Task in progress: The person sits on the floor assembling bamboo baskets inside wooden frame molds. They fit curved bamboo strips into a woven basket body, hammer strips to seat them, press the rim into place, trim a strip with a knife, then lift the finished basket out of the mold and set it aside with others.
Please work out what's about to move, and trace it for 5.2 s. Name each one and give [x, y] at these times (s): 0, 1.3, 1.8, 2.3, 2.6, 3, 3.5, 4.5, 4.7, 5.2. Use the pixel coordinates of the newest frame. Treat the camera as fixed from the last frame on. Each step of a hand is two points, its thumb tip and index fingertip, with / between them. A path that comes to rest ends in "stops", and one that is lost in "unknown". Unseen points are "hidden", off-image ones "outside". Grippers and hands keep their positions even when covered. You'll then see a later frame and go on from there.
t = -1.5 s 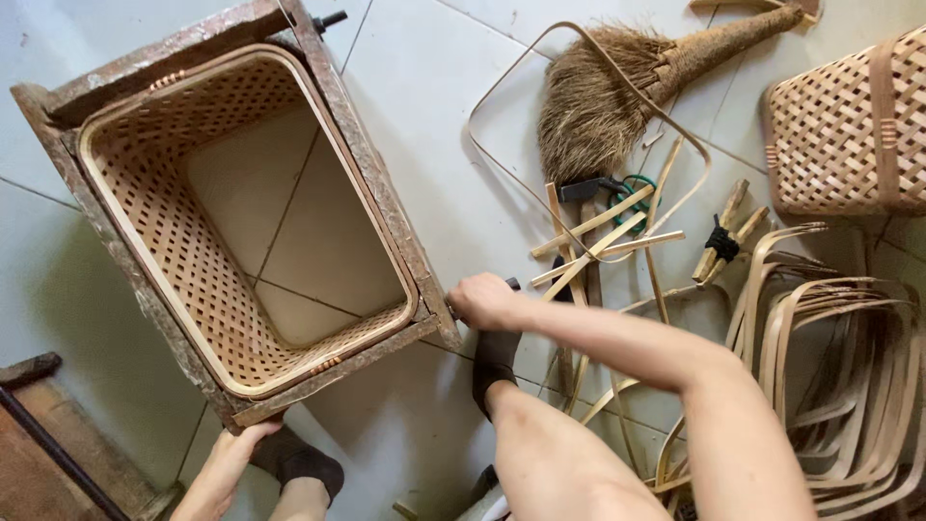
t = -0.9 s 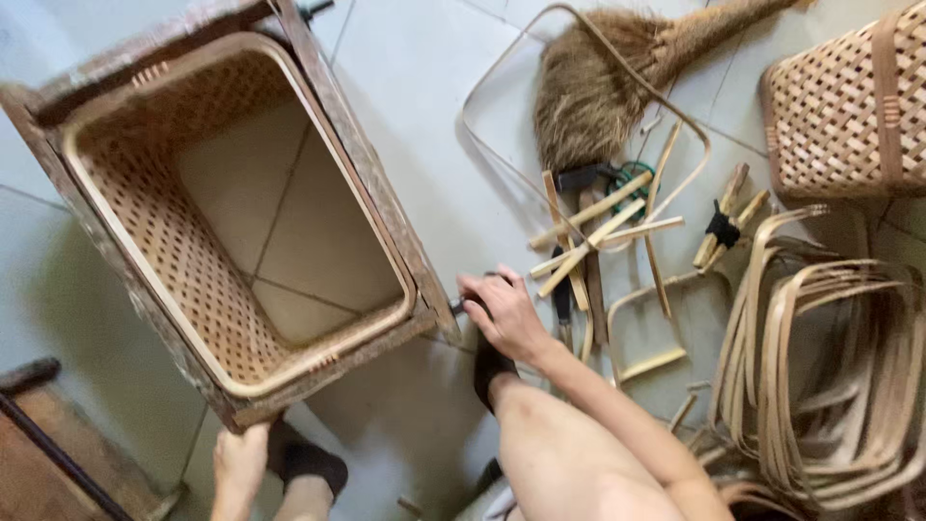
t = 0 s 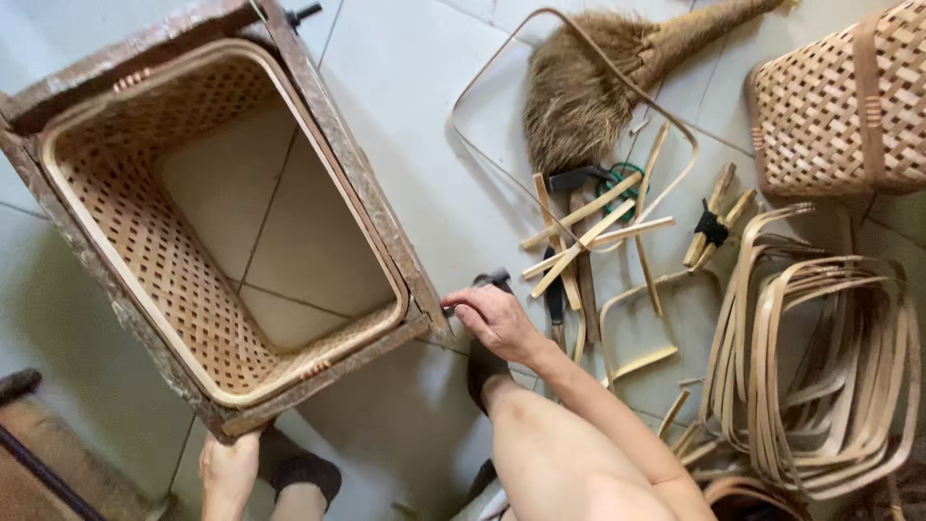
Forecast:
wooden frame mold: [220, 214] [221, 216] [218, 215] [227, 212] [246, 189] [262, 177] [262, 176] [226, 207] [239, 190] [242, 184]
woven bamboo basket: [224, 220] [227, 219] [227, 218] [234, 215] [251, 194] [268, 176] [267, 176] [235, 205] [245, 190] [246, 180]
metal socket wrench: [492, 281] [532, 258] stops
knife with wooden handle: [556, 308] [556, 308] [556, 308] [556, 308] [556, 308] [556, 308] [556, 308] [553, 296] [567, 328] [359, 360]
left hand: [257, 417]/[242, 405] [254, 418]/[236, 420] [256, 418]/[238, 420] [268, 405]/[251, 397] [285, 375]/[252, 366] [279, 371]/[258, 349] [281, 370]/[246, 351] [276, 362]/[276, 341] [280, 345]/[282, 329] [276, 332]/[281, 318]
right hand: [457, 312]/[447, 297] [464, 290]/[449, 272] [466, 289]/[450, 277] [445, 340]/[442, 270] [439, 303]/[437, 252] [448, 279]/[458, 233] [442, 280]/[446, 252] [549, 316]/[565, 278] [562, 338]/[567, 300] [430, 327]/[394, 306]

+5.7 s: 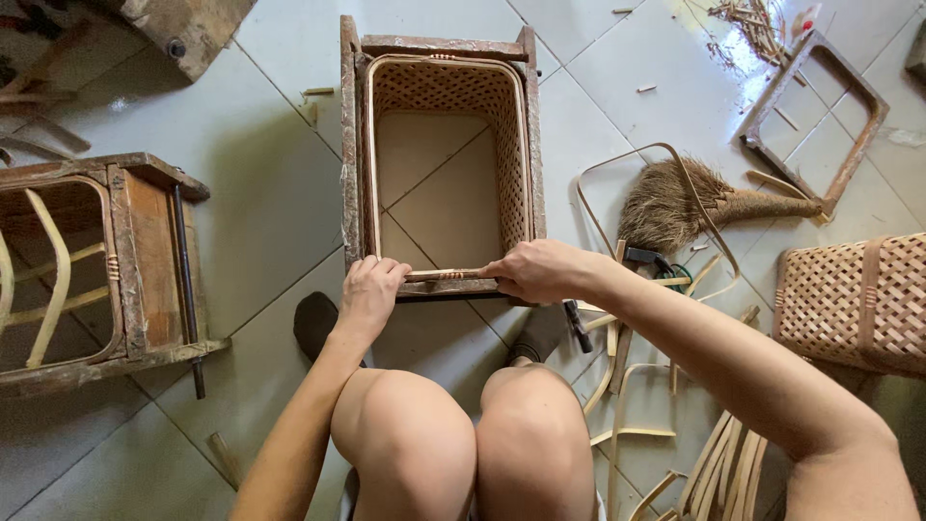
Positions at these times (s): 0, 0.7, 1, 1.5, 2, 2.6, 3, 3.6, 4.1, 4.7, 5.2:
wooden frame mold: [441, 166] [443, 166] [445, 168] [446, 168] [448, 168] [439, 193] [435, 192] [438, 190] [436, 190] [431, 191] [428, 191]
woven bamboo basket: [447, 166] [449, 166] [449, 167] [449, 167] [447, 167] [443, 185] [439, 188] stops
knife with wooden handle: [485, 275] [558, 280] [555, 284] [587, 291] [570, 276] [591, 257] stops
left hand: [397, 278]/[405, 269] [409, 283]/[406, 271] [408, 283]/[405, 272] [408, 282]/[404, 272] [408, 283]/[404, 273] [486, 297]/[486, 283] [491, 302]/[485, 289] [491, 301]/[484, 290] [491, 300]/[485, 292] stops
right hand: [499, 287]/[476, 274] [577, 293]/[552, 277] [599, 299]/[565, 275] [584, 295]/[573, 284] [582, 306]/[577, 274] [553, 327]/[548, 296] [521, 337]/[536, 293] [519, 325]/[535, 290] [518, 329]/[538, 281] [523, 333]/[531, 306] [520, 339]/[535, 306]

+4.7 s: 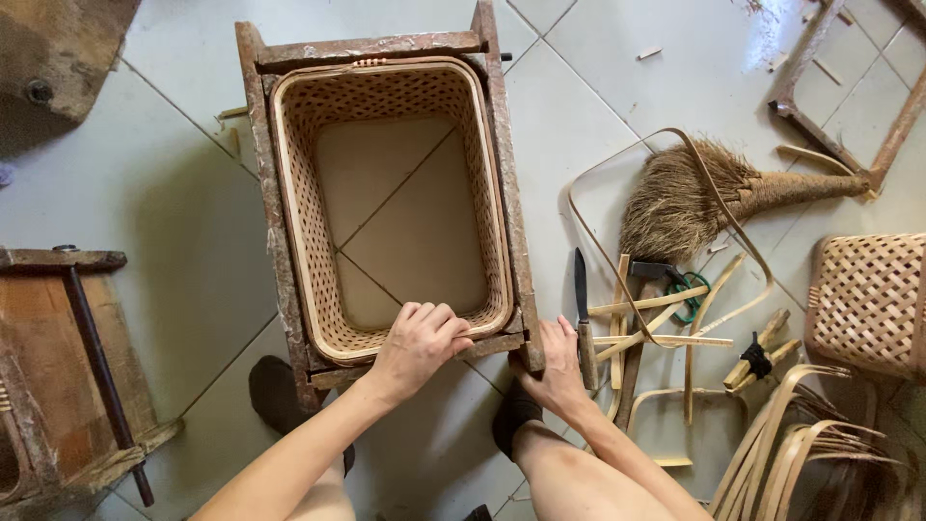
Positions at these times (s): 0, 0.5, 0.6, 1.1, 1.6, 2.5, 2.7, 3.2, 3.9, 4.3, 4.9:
wooden frame mold: [391, 210] [388, 209] [387, 210] [394, 207] [453, 339] [325, 60] [329, 60] [319, 44] [318, 48] [319, 57] [332, 64]
woven bamboo basket: [392, 210] [391, 209] [389, 210] [391, 207] [451, 185] [388, 191] [382, 189] [380, 180] [384, 182] [384, 185] [386, 191]
knife with wooden handle: [583, 318] [583, 318] [583, 318] [592, 318] [590, 413] [663, 357] [648, 346] [597, 314] [616, 310] [719, 453] [707, 448]
left hand: [470, 343]/[459, 332] [471, 346]/[458, 338] [468, 351]/[457, 340] [433, 368]/[448, 327] [482, 333]/[473, 272] outside outside outside outside outside outside
right hand: [515, 360]/[522, 329] [513, 365]/[528, 327] [514, 366]/[530, 326] [569, 344]/[584, 317] [538, 367]/[538, 363] [546, 313]/[557, 262] [544, 306]/[557, 255] [531, 295]/[537, 248] [534, 285]/[547, 239] [598, 325]/[546, 298] [589, 311]/[557, 290]

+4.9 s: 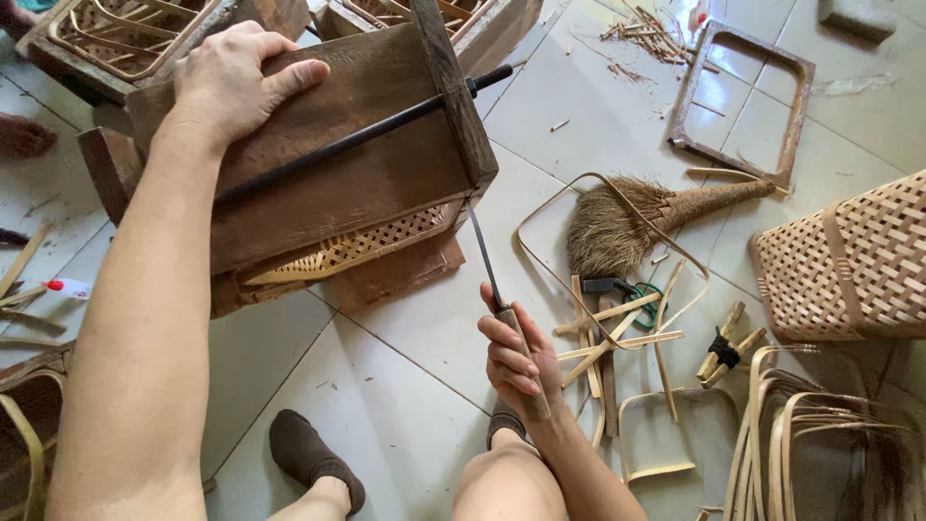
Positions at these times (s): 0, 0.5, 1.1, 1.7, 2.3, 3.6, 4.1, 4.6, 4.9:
knife with wooden handle: [501, 305] [494, 307] [490, 308] [498, 293] [500, 255] [489, 237] [488, 230] [501, 212] [495, 212]
left hand: [328, 78]/[297, 57] [327, 73]/[295, 54] [326, 76]/[289, 56] [323, 65]/[290, 49] [325, 64]/[290, 48] [327, 62]/[290, 47] [323, 62]/[283, 45] stops
right hand: [519, 305]/[486, 290] [510, 298]/[475, 305] [499, 303]/[470, 314] [503, 316]/[493, 278] [514, 292]/[500, 251] [511, 273]/[491, 227] [514, 262]/[492, 218] [544, 241]/[500, 200] [548, 240]/[499, 200]

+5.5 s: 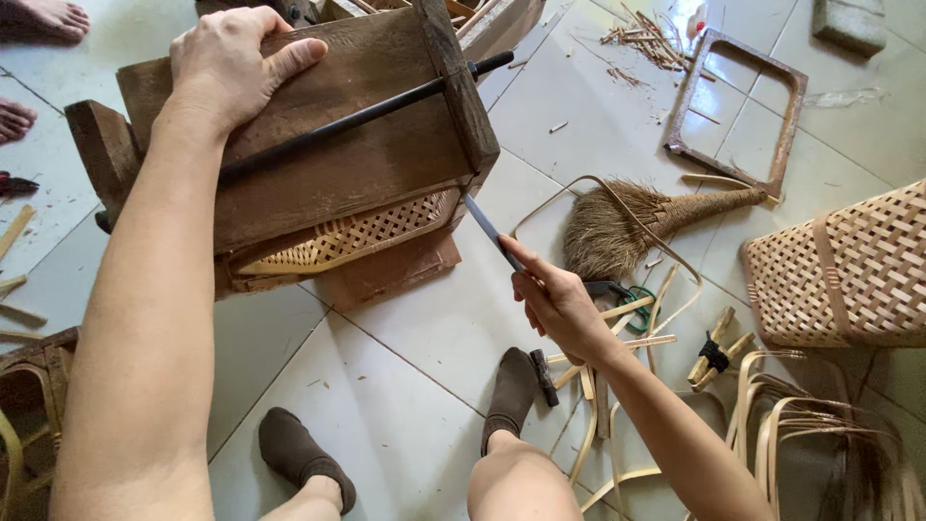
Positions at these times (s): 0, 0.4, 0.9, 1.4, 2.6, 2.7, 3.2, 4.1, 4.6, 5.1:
wooden frame mold: [301, 149] [300, 149] [325, 152] [339, 151] [440, 322] [439, 325] [422, 336] [407, 353] [407, 353] [397, 375]
woven bamboo basket: [352, 234] [352, 235] [360, 236] [358, 243] [418, 268] [426, 285] [423, 324] [414, 341] stops
knife with wooden handle: [506, 250] [506, 235] [502, 240] [537, 323] hidden hidden [554, 382] stops
left hand: [325, 57]/[284, 40] [325, 56]/[288, 41] [335, 49]/[293, 33] [357, 59]/[313, 37] [495, 384]/[458, 331] [499, 418]/[467, 371] [470, 454]/[462, 426] [353, 395]/[330, 357] [473, 420]/[471, 387] [512, 433]/[509, 419]
right hand: [516, 282]/[503, 238] [520, 274]/[509, 229] [511, 271]/[503, 229] [535, 336]/[536, 310] [582, 394]/[545, 374] [577, 406]/[535, 387] [505, 412]/[477, 406] [499, 336]/[493, 293] [533, 375]/[533, 356] [532, 473]/[535, 417]

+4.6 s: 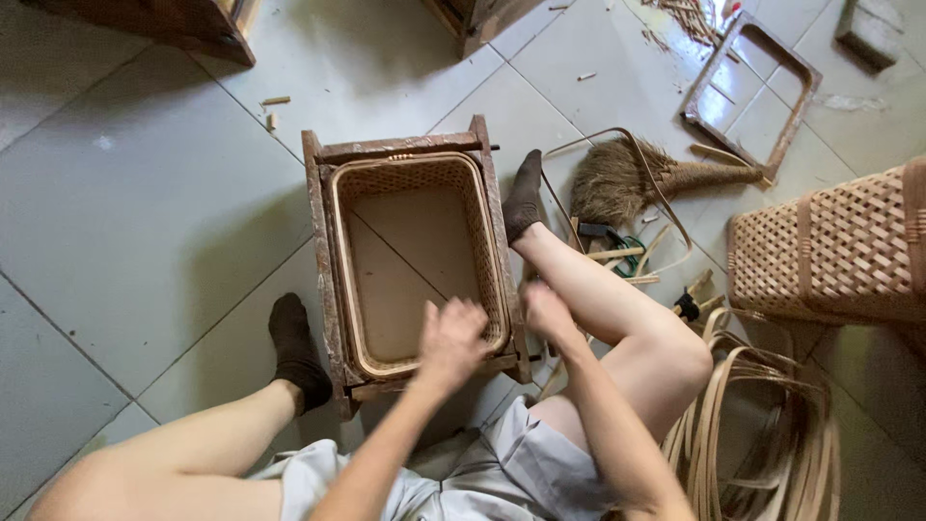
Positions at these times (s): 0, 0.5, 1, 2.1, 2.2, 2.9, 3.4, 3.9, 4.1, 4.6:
woven bamboo basket: [418, 263] [420, 264] [415, 258] [409, 262] [416, 255] [472, 96] [428, 128] [455, 119] [580, 17] outside
left hand: [467, 338]/[470, 307] [499, 356]/[498, 344] [477, 327]/[474, 306] [337, 292]/[316, 247] [343, 286]/[321, 238] [288, 224]/[309, 193] [357, 240]/[334, 197] [368, 244]/[347, 184] [373, 251]/[364, 184] [419, 255]/[429, 230]
right hand: [524, 313]/[525, 297] [511, 394]/[520, 349] [532, 374]/[525, 339] [490, 277]/[493, 230] [496, 273]/[498, 226] [596, 223]/[600, 180] [531, 218]/[533, 180] [543, 270]/[547, 243] [689, 247]/[714, 227] unknown

